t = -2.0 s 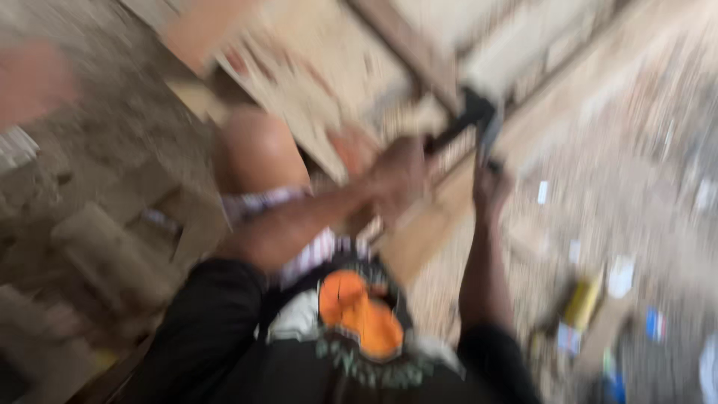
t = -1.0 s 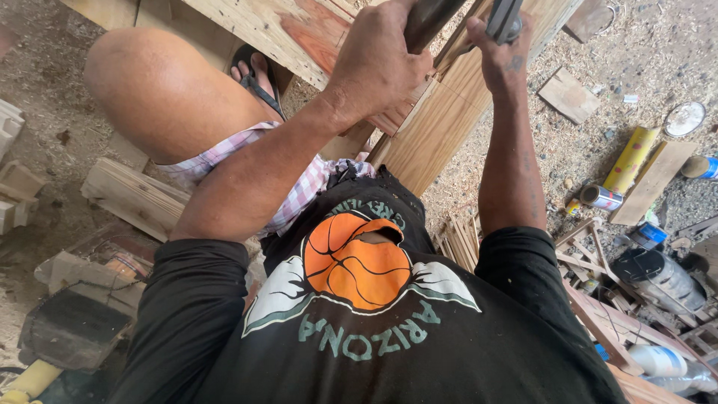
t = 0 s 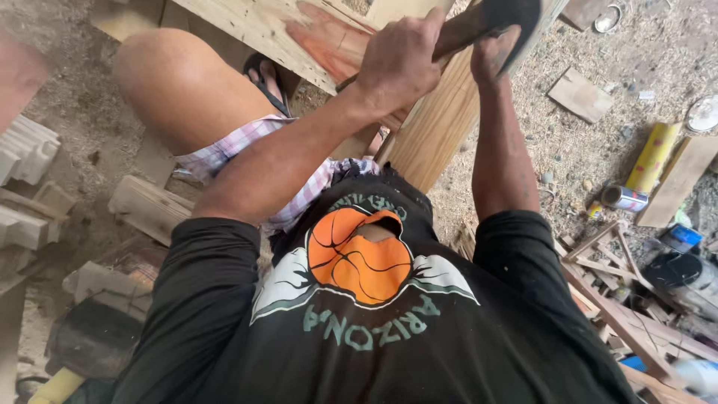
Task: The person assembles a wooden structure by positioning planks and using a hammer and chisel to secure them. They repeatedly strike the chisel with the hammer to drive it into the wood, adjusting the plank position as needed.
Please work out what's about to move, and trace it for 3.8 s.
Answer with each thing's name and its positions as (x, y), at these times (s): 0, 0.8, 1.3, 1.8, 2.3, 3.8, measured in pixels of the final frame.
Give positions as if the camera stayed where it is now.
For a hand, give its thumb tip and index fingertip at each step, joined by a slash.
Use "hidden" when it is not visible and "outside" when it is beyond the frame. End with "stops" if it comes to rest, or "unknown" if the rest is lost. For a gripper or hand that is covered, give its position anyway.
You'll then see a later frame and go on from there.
claw hammer with wooden handle: (460, 33) (453, 37) (466, 87) (467, 45) (450, 78) (418, 34)
green-handled chisel: hidden hidden (471, 63) (480, 67) hidden (480, 49)
left hand: (433, 54)/(433, 23) (430, 55)/(426, 32) (427, 82)/(432, 73) (434, 68)/(431, 54) (419, 81)/(428, 67) (405, 66)/(400, 53)
right hand: (478, 8)/outside (482, 23)/outside (458, 38)/(461, 32) (466, 54)/(462, 39) (462, 51)/(454, 25) (475, 33)/(469, 41)

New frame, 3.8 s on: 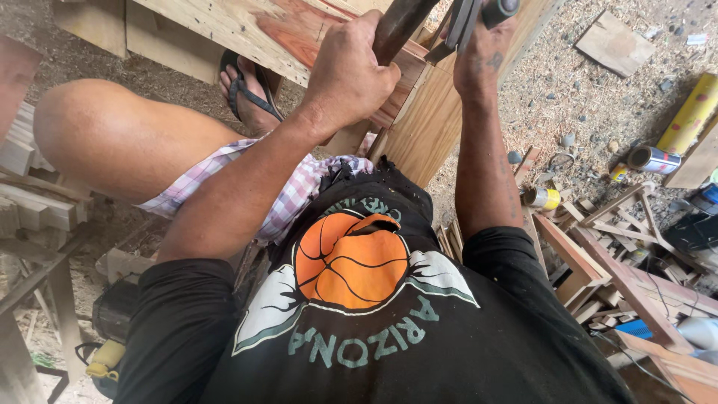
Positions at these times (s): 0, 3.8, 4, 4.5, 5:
claw hammer with wooden handle: (399, 25) hidden (328, 61) (275, 87) (306, 60)
green-handled chisel: (480, 22) (465, 71) (515, 60) (379, 42) (384, 41)
right hand: (473, 5)/(468, 13) (460, 47)/(461, 62) (488, 43)/(503, 49) (347, 38)/(360, 31) (360, 33)/(364, 31)

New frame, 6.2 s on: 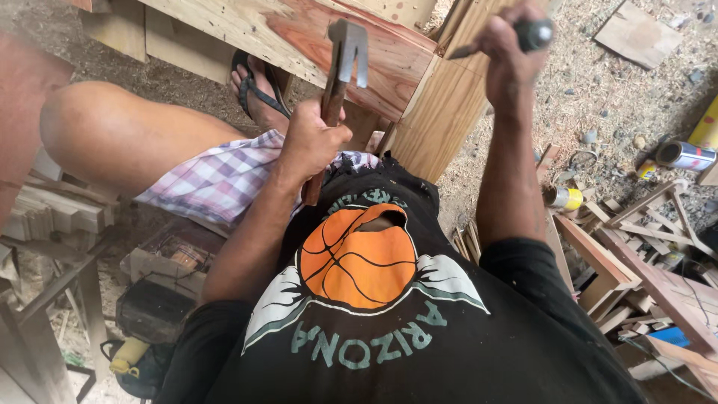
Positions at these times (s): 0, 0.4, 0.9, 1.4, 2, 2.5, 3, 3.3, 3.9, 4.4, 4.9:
claw hammer with wooden handle: (334, 97) (356, 80) (430, 60) (405, 38) (425, 71) (392, 45) (323, 47) (299, 62) (284, 52) (340, 65) (342, 69)
green-handled chisel: (505, 42) (467, 21) (477, 7) outside (462, 22) (501, 3) (404, 9) (391, 26) (392, 37) (400, 35) (579, 44)
left hand: (347, 130)/(341, 120) (360, 119)/(355, 106) (402, 65)/(407, 42) (388, 73)/(385, 42) (411, 86)/(413, 60) (374, 79)/(371, 61) (335, 81)/(327, 70) (321, 83)/(309, 76) (317, 69)/(309, 61) (346, 97)/(340, 89) (355, 98)/(348, 90)
right hand: (496, 23)/(501, 34) (451, 23)/(458, 25) (452, 19)/(454, 11) outside (446, 21)/(450, 11) outside outside (364, 26)/(379, 10) (370, 34)/(382, 24) (375, 38)/(388, 32) (570, 19)/(572, 38)

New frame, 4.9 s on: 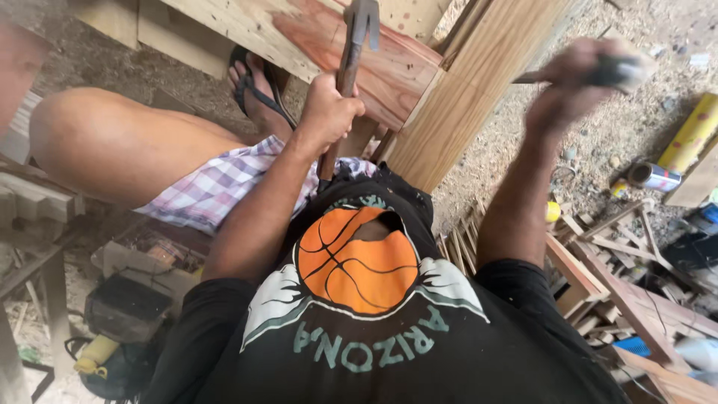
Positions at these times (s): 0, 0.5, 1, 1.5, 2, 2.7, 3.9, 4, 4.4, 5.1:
claw hammer with wooden handle: (348, 76) (299, 54) (330, 57) (341, 64) (377, 58) (482, 44) (454, 32) (453, 29) (443, 61) (454, 91)
green-handled chisel: (578, 73) (410, 31) (412, 33) (560, 67) (506, 12) (500, 3) (509, 15) (510, 17) (501, 32) (484, 58)
left hand: (359, 106)/(352, 97) (326, 78)/(315, 68) (349, 87)/(344, 84) (355, 97)/(348, 90) (379, 90)/(375, 83) (438, 55)/(448, 25) (420, 50)/(424, 18) (423, 50)/(432, 13) (419, 66)/(427, 48) (424, 81)/(432, 63)
right hand: (571, 49)/(572, 66) (382, 17)/(394, 19) (389, 26)/(402, 26) (550, 30)/(549, 44) (494, 4)/(499, 9) (467, 10)/(475, 8) (489, 6)/outside (490, 3)/outside (484, 32)/(488, 17) (467, 46)/(463, 44)

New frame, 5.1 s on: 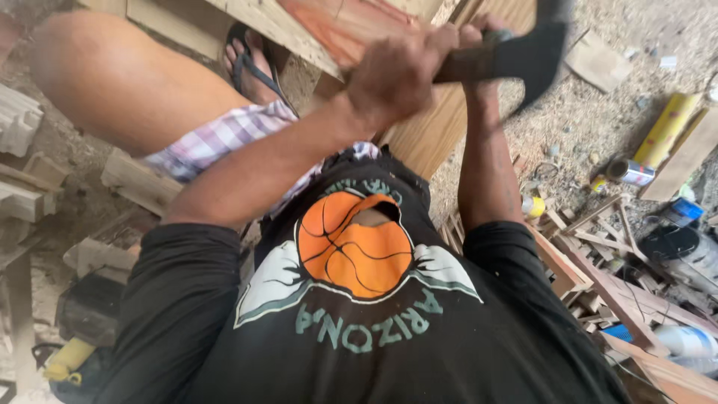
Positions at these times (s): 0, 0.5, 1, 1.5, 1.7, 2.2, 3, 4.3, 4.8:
claw hammer with wooden handle: (469, 64) (446, 40) (450, 66) (403, 26) (370, 8) (321, 27) (302, 126) (339, 101) (396, 75)
green-handled chisel: (489, 40) (508, 6) (522, 0) outside (447, 38) (410, 50) (416, 63) (417, 57) (435, 55)
left hand: (438, 54)/(448, 35) (426, 53)/(417, 29) (415, 72)/(422, 60) (402, 55)/(389, 42) (380, 39)/(366, 36) (345, 60)/(333, 46) (363, 108)/(348, 98) (404, 96)/(400, 84) (376, 90)/(371, 79)
right hand: (474, 26)/(467, 27) (483, 3)/(482, 4) (453, 29)/(461, 42) outside (444, 23)/(437, 38) (375, 29)/(393, 43) (399, 42)/(409, 56) (403, 37)/(410, 50) (466, 5)/(457, 20)

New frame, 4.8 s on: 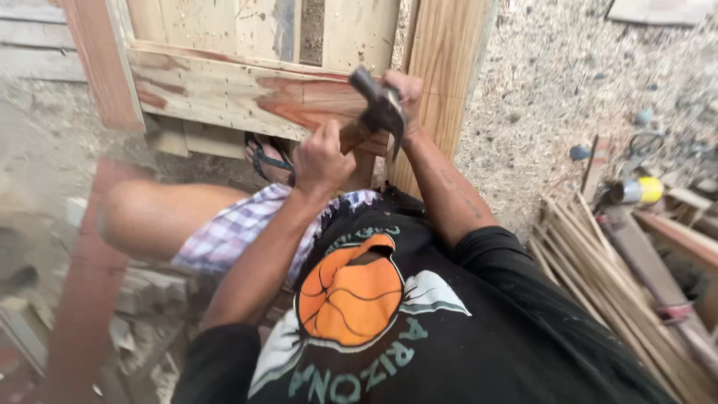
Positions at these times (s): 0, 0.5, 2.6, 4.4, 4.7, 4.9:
claw hammer with wooden handle: (357, 130) (313, 119) (277, 134) (268, 135) (307, 129) (326, 124)
green-handled chisel: (396, 97) (418, 37) (366, 93) hidden (377, 85) (382, 81)
left hand: (344, 148)/(335, 142) (324, 143)/(312, 139) (300, 142)/(285, 134) (302, 137)/(288, 131) (331, 145)/(324, 135) (335, 146)/(329, 130)
right hand: (404, 47)/(404, 61) (414, 34)/(414, 32) (346, 103)/(351, 89) unknown

